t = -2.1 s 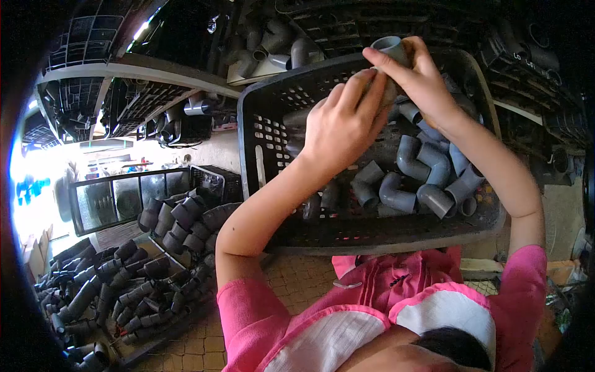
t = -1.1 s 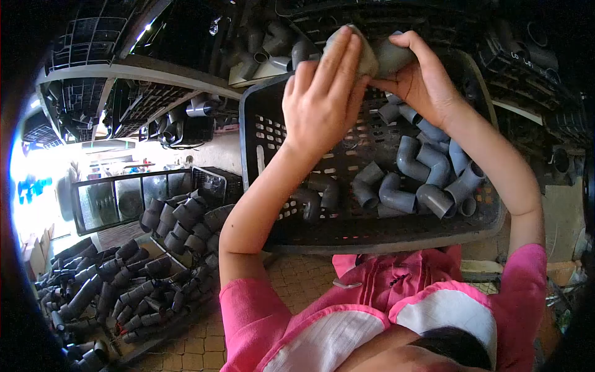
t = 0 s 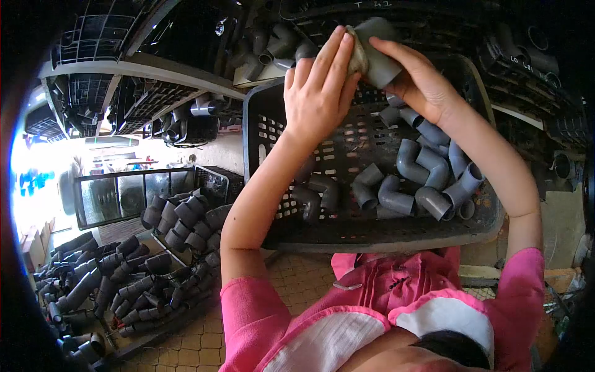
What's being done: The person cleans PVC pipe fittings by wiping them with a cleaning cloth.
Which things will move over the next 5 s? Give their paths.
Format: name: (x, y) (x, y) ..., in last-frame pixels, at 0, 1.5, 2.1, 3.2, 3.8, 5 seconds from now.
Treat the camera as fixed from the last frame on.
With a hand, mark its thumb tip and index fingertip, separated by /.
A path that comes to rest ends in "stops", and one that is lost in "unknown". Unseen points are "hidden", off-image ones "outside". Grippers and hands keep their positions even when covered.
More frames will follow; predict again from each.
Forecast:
grey-green cleaning cloth: (356, 54) (352, 66) (347, 68) (354, 73) (341, 100) (372, 104)
grey PVC elbow fitting: (377, 51) (377, 64) (373, 63) (382, 86) (372, 81) (390, 94)
left hand: (353, 73)/(348, 36) (349, 75)/(349, 42) (350, 75)/(342, 43) (367, 83)/(347, 48) (366, 89)/(354, 67) (363, 114)/(369, 78)
right hand: (381, 45)/(368, 43) (365, 91)/(371, 57) (365, 79)/(357, 17) (387, 51)/(356, 29) (388, 37)/(359, 50) (372, 56)/(358, 69)

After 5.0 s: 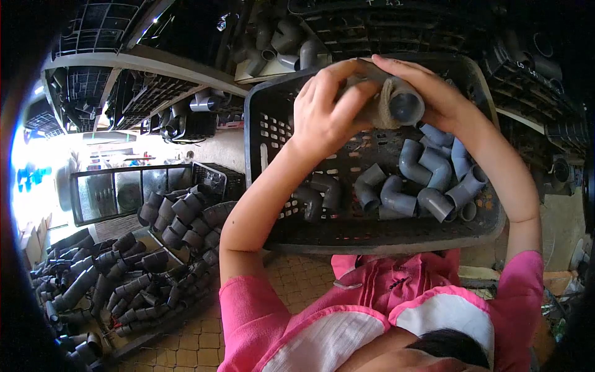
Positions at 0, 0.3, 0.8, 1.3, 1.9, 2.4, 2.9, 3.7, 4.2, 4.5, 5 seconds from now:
grey-green cleaning cloth: (379, 104) (409, 105) (401, 99) (398, 101) (404, 103) (394, 94) (379, 84) (386, 98) (360, 85) (365, 94) (345, 83)
grey PVC elbow fitting: (398, 95) (400, 73) (397, 83) (399, 77) (402, 75) (398, 77) (400, 83) (408, 106) (382, 91) (384, 92) (370, 77)
left hand: (369, 113)/(378, 77) (375, 112)/(408, 92) (377, 114)/(394, 96) (378, 111)/(395, 89) (375, 111)/(408, 95) (371, 104)/(400, 79) (360, 95)/(387, 68) (368, 108)/(380, 73) (344, 91)/(347, 65) (356, 112)/(357, 64) (345, 99)/(336, 53)
right hand: (381, 55)/(366, 67) (395, 48)/(381, 60) (388, 53)/(380, 70) (390, 44)/(377, 63) (388, 45)/(381, 56) (389, 45)/(370, 59) (392, 40)/(369, 58) (386, 54)/(380, 81) (366, 101)/(366, 88) (377, 119)/(374, 76) (369, 102)/(369, 52)

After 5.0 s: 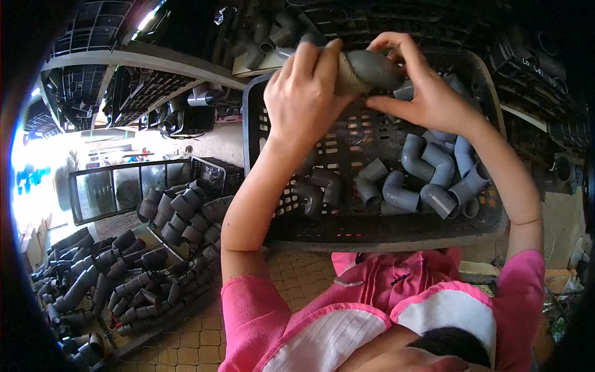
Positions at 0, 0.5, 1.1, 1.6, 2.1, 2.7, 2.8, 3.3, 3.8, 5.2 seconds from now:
grey-green cleaning cloth: (347, 76) (368, 93) (351, 122) (362, 86) (351, 74) (348, 82) (345, 74) (386, 65) (389, 71) hidden
grey PVC elbow fitting: (374, 70) (386, 77) (379, 101) (393, 75) (389, 83) (378, 47) (380, 41) (381, 30) (392, 36) hidden
left hand: (347, 92)/(338, 45) (366, 105)/(362, 59) (361, 126)/(352, 98) (356, 97)/(367, 68) (360, 94)/(368, 61) (320, 66)/(336, 61) (314, 63)/(324, 54) (361, 85)/(379, 41) (368, 93)/(388, 51) (259, 2)/(243, 11)
right hand: (372, 96)/(373, 44) (383, 57)/(374, 85) (387, 127)/(370, 80) (392, 95)/(389, 59) (392, 99)/(379, 60) (387, 69)/(391, 34) (387, 67)/(389, 36) (398, 46)/(379, 49) (404, 39)/(383, 40) (375, 189)/(363, 169)

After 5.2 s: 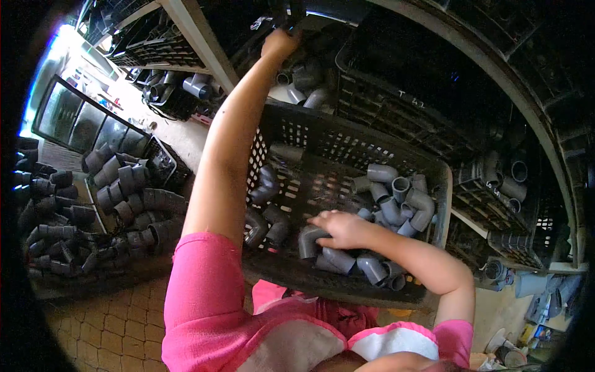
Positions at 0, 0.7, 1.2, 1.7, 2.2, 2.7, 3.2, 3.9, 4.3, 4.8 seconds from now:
grey-green cleaning cloth: hidden (324, 53) (382, 137) (386, 132) (364, 127) (347, 123) (342, 126) (389, 141) (386, 138) (382, 133)
grey PVC elbow fitting: (311, 239) (368, 158) (398, 172) (398, 165) (384, 162) (376, 157) (405, 152) (402, 162) (399, 160) (398, 160)
left hand: (305, 37)/(286, 36) (316, 33)/(309, 4) (365, 170)/(399, 149) (363, 164)/(394, 130) (365, 133)/(376, 102) (360, 131)/(359, 115) (362, 125)/(359, 109) (375, 151)/(384, 129) (359, 147)/(384, 138) (355, 144)/(387, 138)
right hand: (319, 244)/(313, 223) (383, 156)/(358, 156) (400, 142)/(378, 148) (400, 144)/(378, 138) (390, 157)/(381, 131) (382, 157)/(375, 139) (416, 142)/(386, 138) (404, 148)/(378, 148) (403, 146)/(380, 148) (406, 146)/(382, 152)

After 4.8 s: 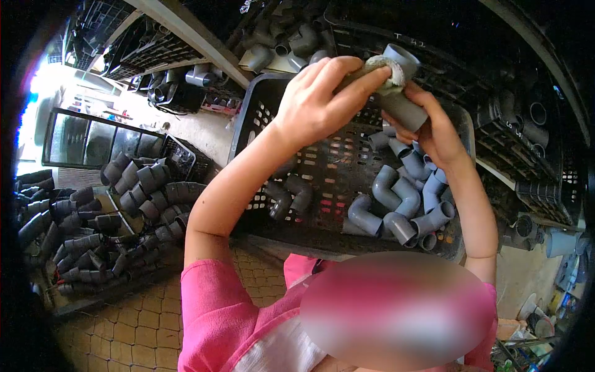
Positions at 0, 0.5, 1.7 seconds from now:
grey-green cleaning cloth: (383, 74) (389, 88) (399, 99)
grey PVC elbow fitting: (400, 91) (411, 96) (399, 87)
left hand: (359, 92)/(389, 77) (356, 101)/(391, 84) (375, 118)/(407, 95)
right hand: (413, 86)/(389, 97) (427, 86)/(390, 100) (424, 81)/(397, 65)

